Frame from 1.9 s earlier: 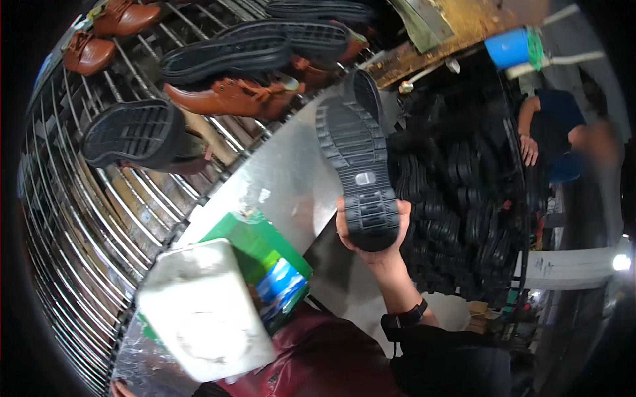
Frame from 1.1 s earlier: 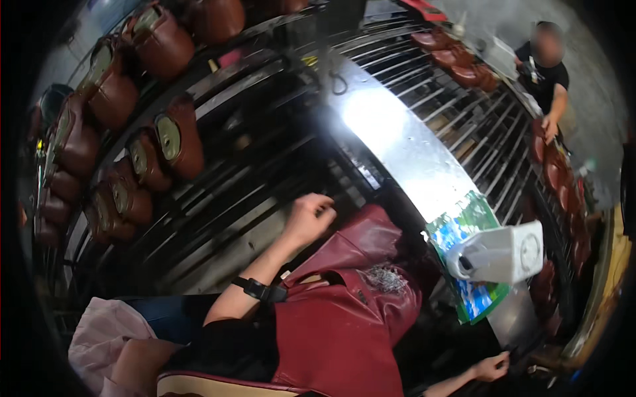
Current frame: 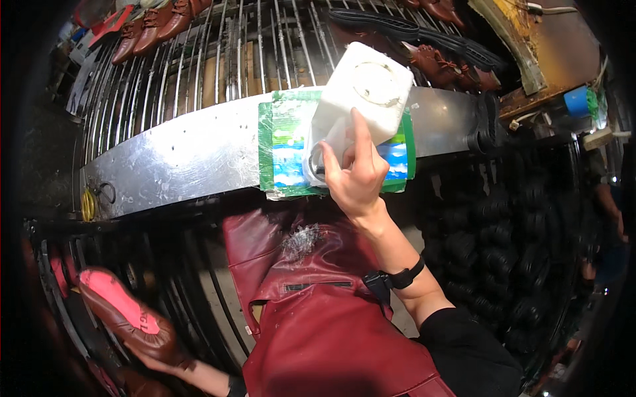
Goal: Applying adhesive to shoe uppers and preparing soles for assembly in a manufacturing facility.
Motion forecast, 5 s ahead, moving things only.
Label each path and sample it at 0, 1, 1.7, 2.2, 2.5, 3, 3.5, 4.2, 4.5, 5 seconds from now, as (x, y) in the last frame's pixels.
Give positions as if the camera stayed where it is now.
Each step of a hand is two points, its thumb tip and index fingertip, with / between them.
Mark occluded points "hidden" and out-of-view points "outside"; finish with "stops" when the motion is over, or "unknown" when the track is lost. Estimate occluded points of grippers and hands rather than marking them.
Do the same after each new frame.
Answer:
white glue brush with black bristles: (328, 162) (311, 201) (286, 181) (308, 318) (303, 213) (332, 255) (322, 162) (340, 178) (316, 183) (318, 302)
brown leather shoe upper on last: (129, 318) (232, 221) (229, 225) (232, 227) (237, 227) (236, 205) (201, 132) (245, 231) (246, 234) (233, 225)
left hand: (138, 331)/(128, 328) (230, 226)/(216, 218) (225, 228)/(218, 219) (229, 218)/(214, 202) (234, 214)/(215, 189) (222, 192)/(207, 156) (212, 173)/(192, 133) (225, 267)/(211, 230) (218, 263)/(219, 226) (200, 228)/(215, 208)
right hand: (332, 148)/(359, 116) (301, 187)/(298, 187) (263, 176)/(263, 177) (304, 323)/(285, 298) (288, 219)/(285, 219) (301, 269)/(288, 243) (313, 162)/(313, 155) (352, 152)/(341, 164) (317, 163)/(314, 171) (298, 303)/(298, 287)

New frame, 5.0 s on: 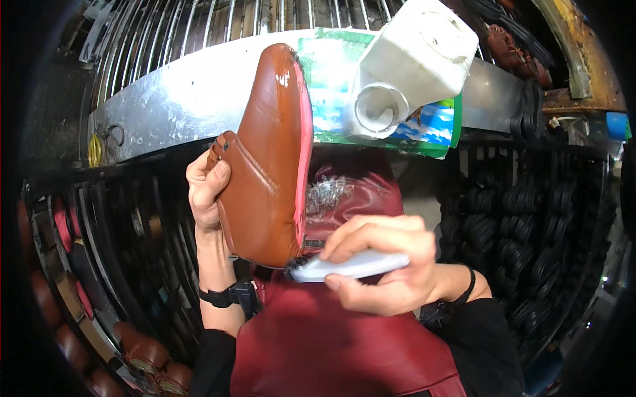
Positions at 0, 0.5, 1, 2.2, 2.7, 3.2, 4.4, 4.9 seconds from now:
white glue brush with black bristles: (346, 266) (371, 234) (367, 87) (381, 98) (403, 112) (414, 123) (299, 80) (308, 277)
brown leather shoe upper on last: (264, 164) (246, 148) (246, 137) (243, 7) outside stops
brown leather shoe upper on last: hidden hidden hidden hidden (125, 342) (138, 272) (250, 166) (257, 167)
left hand: (223, 163)/(244, 142) (201, 129)/(233, 110) (210, 152)/(224, 120) outside (132, 332)/(126, 341) (140, 264)/(120, 258) (243, 166)/(235, 158) (251, 160)/(240, 143)
right hand: (334, 270)/(338, 249) (358, 256)/(358, 226) (365, 107)/(351, 83) (405, 95)/(393, 99) (415, 101)/(403, 95) (408, 120)/(410, 117) (295, 67)/(295, 79) (308, 279)/(298, 269)

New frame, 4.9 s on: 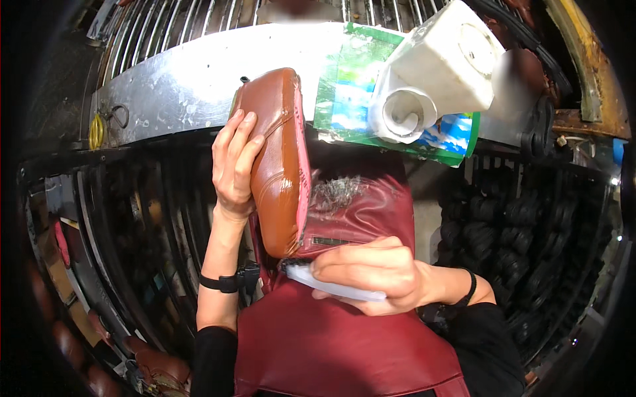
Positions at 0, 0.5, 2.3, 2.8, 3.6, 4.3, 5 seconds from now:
white glue brush with black bristles: (331, 282) (385, 233) (370, 201) (386, 237) (364, 124) (419, 99) (437, 126)
brown leather shoe upper on last: (275, 161) (288, 148) (280, 166) (269, 137) (246, 100) outside outside
left hand: (268, 153)/(260, 135) (268, 132)/(264, 95) (243, 175)/(263, 136) (228, 122)/(251, 102) (210, 78)/(219, 60) (228, 53)/(211, 56) (149, 371)/(148, 361)
right hand: (330, 284)/(321, 274) (373, 248)/(369, 220) (375, 200)/(372, 195) (369, 249)/(382, 227) (389, 107)/(375, 119) (441, 91)/(420, 88) (445, 122)/(441, 118)

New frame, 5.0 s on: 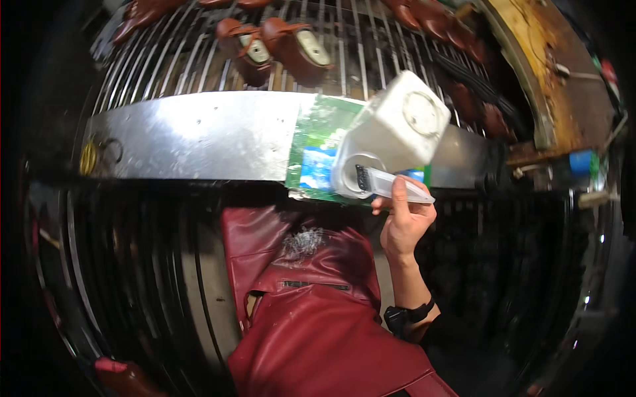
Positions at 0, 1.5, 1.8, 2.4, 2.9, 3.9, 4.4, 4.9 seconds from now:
white glue brush with black bristles: (394, 186) (305, 301) (326, 228) (344, 161) (385, 191) (325, 299) (353, 287) (355, 132)
brown leather shoe upper on last: (127, 380) (248, 212) (259, 215) (250, 131) (258, 155) (270, 211) (254, 198) (251, 173)
left hand: (124, 395)/(123, 385) (256, 212)/(236, 190) (258, 202)/(241, 172) (261, 172)/(252, 102) (221, 204)/(211, 158) (224, 209)/(243, 186) (209, 175)/(237, 165) (215, 189)/(228, 165)
right hand: (400, 182)/(397, 178) (304, 311)/(301, 293) (331, 221)/(323, 222) (333, 182)/(334, 150) (382, 184)/(381, 184) (317, 298)/(321, 290) (336, 294)/(340, 276) (363, 138)/(350, 125)

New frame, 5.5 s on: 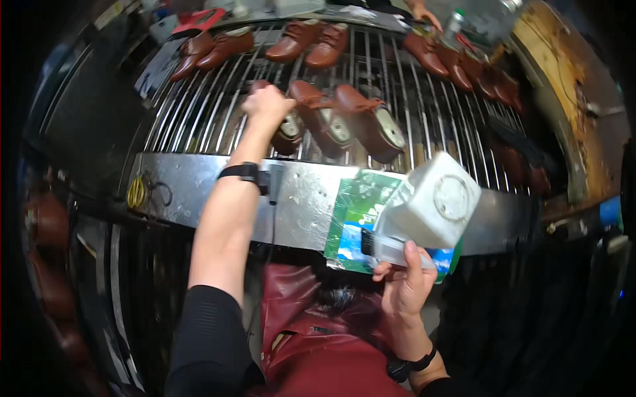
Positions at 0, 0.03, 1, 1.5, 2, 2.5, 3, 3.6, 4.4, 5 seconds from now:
white glue brush with black bristles: (396, 250) (395, 249) (407, 261) (392, 262) (330, 228) (329, 312) (341, 332) (363, 256) (399, 257) (341, 349)
brown leather shoe upper on last: (278, 119) (279, 122) (305, 124) stops
brown leather shoe upper on last: hidden hidden (152, 393) (265, 286) (283, 276) (283, 278) (293, 280) (286, 216) (303, 289) (291, 275)
left hand: (295, 103)/(271, 97) (295, 103)/(269, 100) (164, 328)/(159, 315) (255, 275)/(242, 263) (274, 278)/(274, 275) (274, 274)/(273, 268) (285, 270)/(281, 254) (289, 243)/(280, 190) (276, 305)/(278, 271) (267, 270)/(278, 251)
right hand: (411, 243)/(402, 251) (412, 242)/(402, 250) (413, 256)/(411, 250) (408, 253)/(396, 259) (327, 220)/(327, 223) (324, 318)/(326, 310) (331, 335)/(333, 327) (358, 271)/(355, 252) (419, 247)/(408, 250) (332, 354)/(334, 343)

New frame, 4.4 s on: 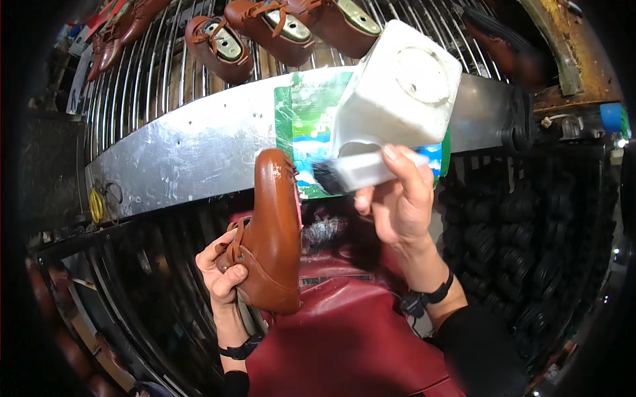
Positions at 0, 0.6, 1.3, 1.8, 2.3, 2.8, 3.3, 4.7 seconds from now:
white glue brush with black bristles: (366, 170) (322, 312) (343, 316) (314, 198) (342, 165) (337, 140) (368, 180) (276, 161)
brown leather shoe upper on last: (268, 238) (250, 224) (239, 201) (226, 190) (184, 69) (188, 56) stops
brown leather shoe upper on last: hidden hidden hidden hidden hidden hidden (191, 383) (240, 231)
left hand: (241, 268)/(235, 226) (216, 232)/(225, 203) (204, 205)/(221, 182) (184, 195)/(185, 172) (181, 41)/(162, 51) (186, 396)/outside (193, 367)/(180, 358) (238, 231)/(230, 226)
right hand: (391, 150)/(376, 158) (313, 320)/(311, 306) (345, 324)/(321, 317) (320, 176)/(316, 193) (360, 151)/(353, 161) (347, 129)/(336, 124) (385, 169)/(376, 169) (271, 154)/(272, 158)

